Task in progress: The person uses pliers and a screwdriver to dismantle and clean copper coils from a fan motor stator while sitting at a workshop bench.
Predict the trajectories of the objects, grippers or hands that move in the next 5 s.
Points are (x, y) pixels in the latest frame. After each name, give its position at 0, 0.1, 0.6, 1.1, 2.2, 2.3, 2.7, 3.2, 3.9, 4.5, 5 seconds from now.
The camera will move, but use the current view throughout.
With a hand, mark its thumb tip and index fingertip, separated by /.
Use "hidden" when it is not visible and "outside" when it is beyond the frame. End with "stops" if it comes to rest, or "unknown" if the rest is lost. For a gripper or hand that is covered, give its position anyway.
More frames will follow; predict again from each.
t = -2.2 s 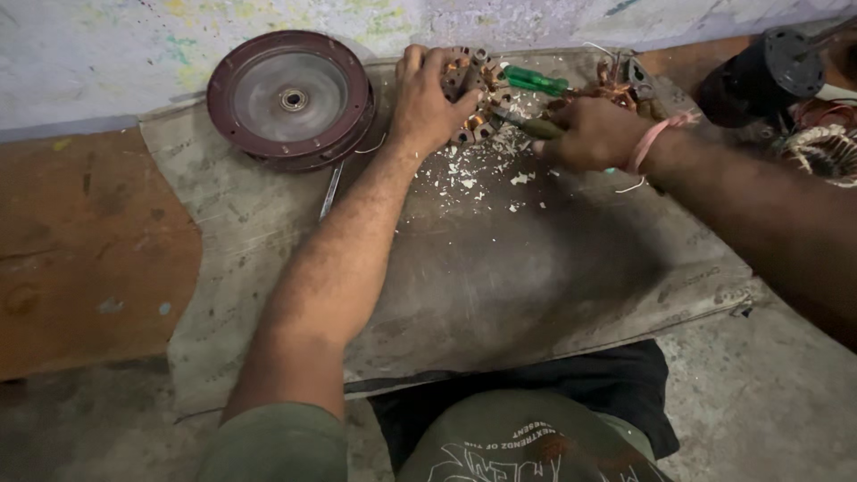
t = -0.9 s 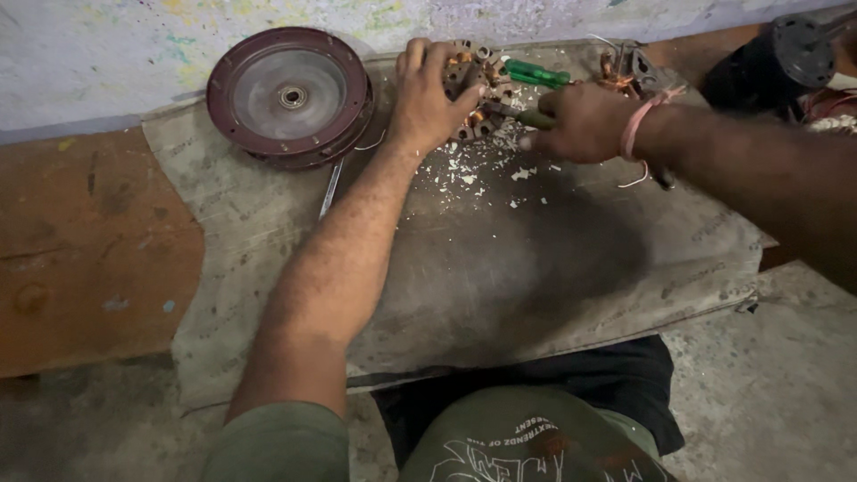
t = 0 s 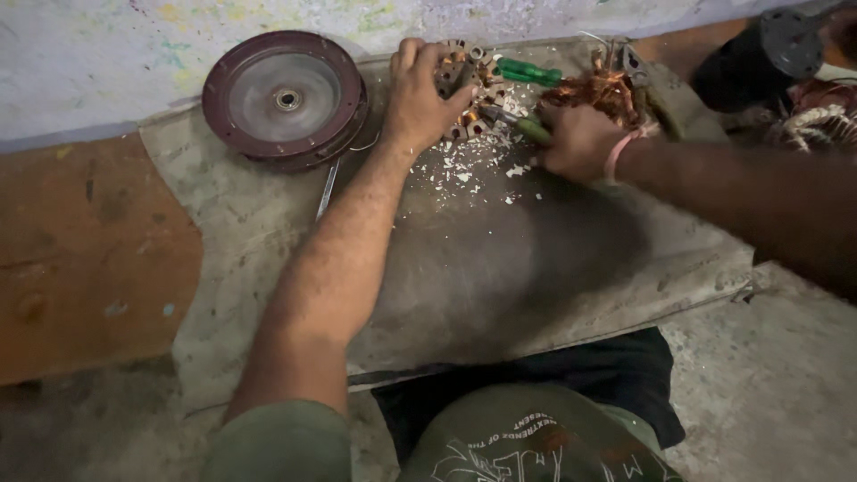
green-handled cutting pliers: (530, 129) (525, 128) (533, 137) (530, 128) (527, 128) (526, 127) (520, 157) (526, 171) stops
right hand: (537, 160)/(549, 131) (538, 151)/(554, 117) (529, 143)/(523, 156) (534, 152)/(540, 139) (538, 158)/(545, 127) (549, 154)/(548, 111) (518, 182)/(541, 137) (496, 98)/(481, 84) (488, 101)/(480, 89) (483, 89)/(485, 86) (501, 95)/(480, 88)

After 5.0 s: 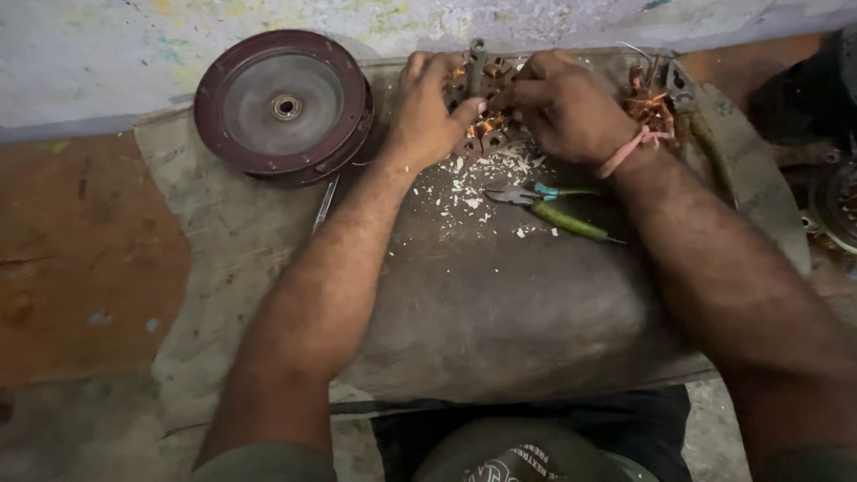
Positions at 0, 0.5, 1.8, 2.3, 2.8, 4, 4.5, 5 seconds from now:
right hand: (526, 114)/(502, 104) (516, 116)/(495, 109) (501, 110)/(521, 102) (503, 98)/(523, 95) (502, 106)/(519, 100) (516, 97)/(509, 92) (526, 92)/(529, 77) (520, 87)/(517, 82)

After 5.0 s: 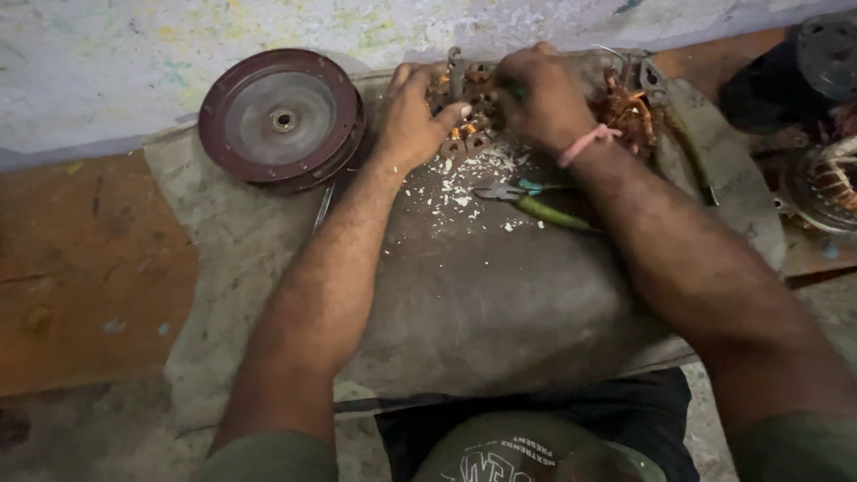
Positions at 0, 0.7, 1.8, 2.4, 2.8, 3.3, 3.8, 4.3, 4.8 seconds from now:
green-handled cutting pliers: (532, 199) (532, 199) (559, 155) (553, 148) (543, 150) stops
right hand: (499, 91)/(496, 87) (485, 124)/(505, 117) (558, 178)/(569, 163) (546, 173)/(550, 132) (533, 172)/(560, 164) (526, 177)/(540, 162) (535, 181)/(547, 139) (538, 186)/(543, 135) (533, 176)/(540, 145)

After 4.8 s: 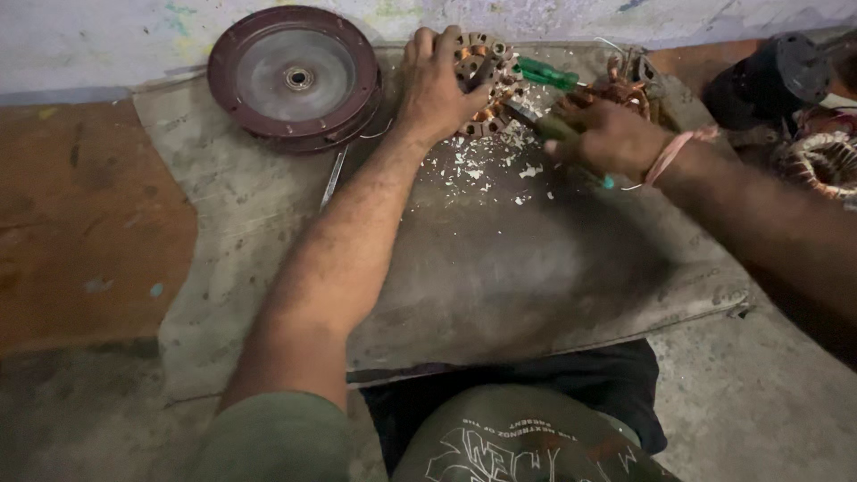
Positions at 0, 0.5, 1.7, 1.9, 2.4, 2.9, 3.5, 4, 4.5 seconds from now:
green-handled cutting pliers: (553, 131) (549, 129) (547, 132) (547, 132) (554, 129) (542, 126) (543, 128) (527, 137) (539, 180)
right hand: (545, 151)/(550, 123) (546, 145)/(557, 135) (549, 166)/(558, 127) (542, 166)/(554, 126) (550, 134)/(557, 131) (540, 146)/(567, 138) (541, 162)/(556, 127) (535, 140)/(554, 108) (553, 159)/(560, 129)

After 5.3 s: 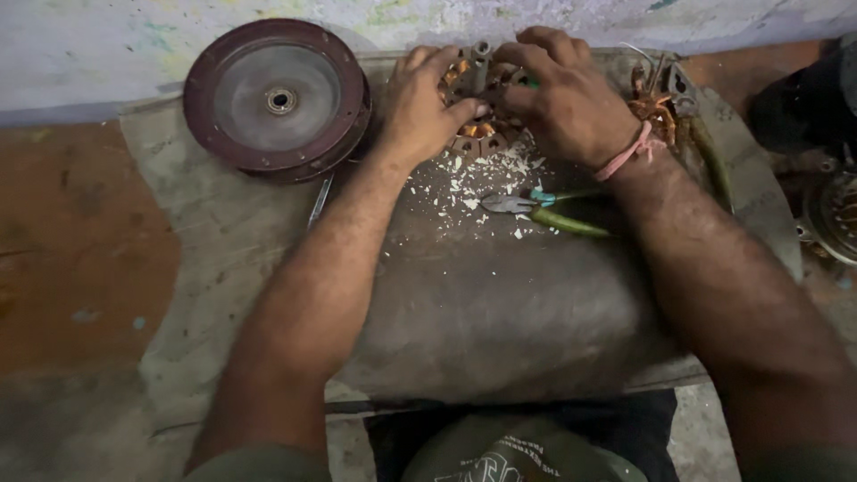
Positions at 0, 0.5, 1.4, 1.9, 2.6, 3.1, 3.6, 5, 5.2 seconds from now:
right hand: (519, 111)/(499, 107) (511, 116)/(506, 103) (512, 153)/(530, 112) (495, 158)/(524, 113) (514, 134)/(534, 90) (516, 116)/(509, 110) (528, 111)/(528, 86) (520, 108)/(529, 97) (511, 106)/(524, 93)

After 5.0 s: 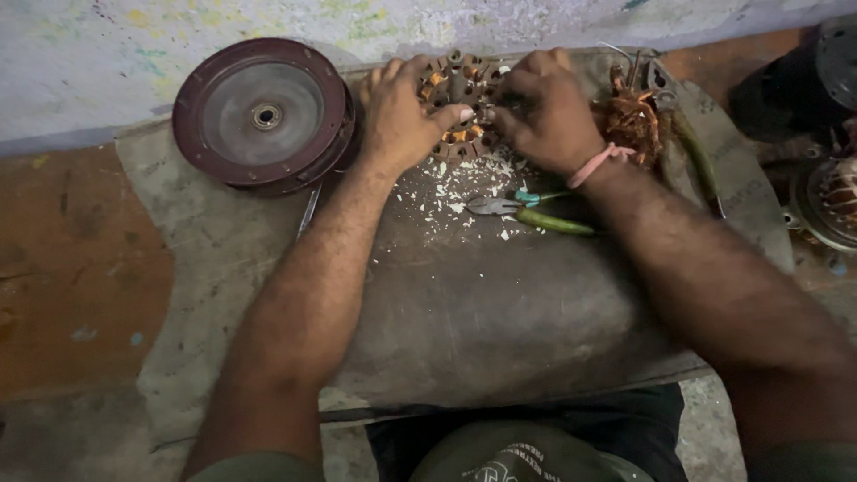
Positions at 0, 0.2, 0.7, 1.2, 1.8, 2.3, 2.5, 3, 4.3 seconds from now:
green-handled cutting pliers: (526, 210) (526, 210) (526, 210) (526, 210) (526, 210) (579, 144) (586, 148) (562, 156) (559, 151)
left hand: (469, 116)/(424, 57) (468, 116)/(422, 57) (467, 114)/(426, 58) (467, 103)/(435, 45) (471, 103)/(434, 46) (473, 103)/(436, 50) (482, 100)/(423, 39) (478, 112)/(437, 45) (481, 111)/(439, 47)
right hand: (498, 114)/(506, 103) (490, 112)/(502, 99) (490, 100)/(503, 102) (529, 103)/(537, 96) (534, 226)/(542, 199) (559, 181)/(574, 155) (573, 187)/(589, 152) (548, 174)/(568, 151) (550, 171)/(564, 168)

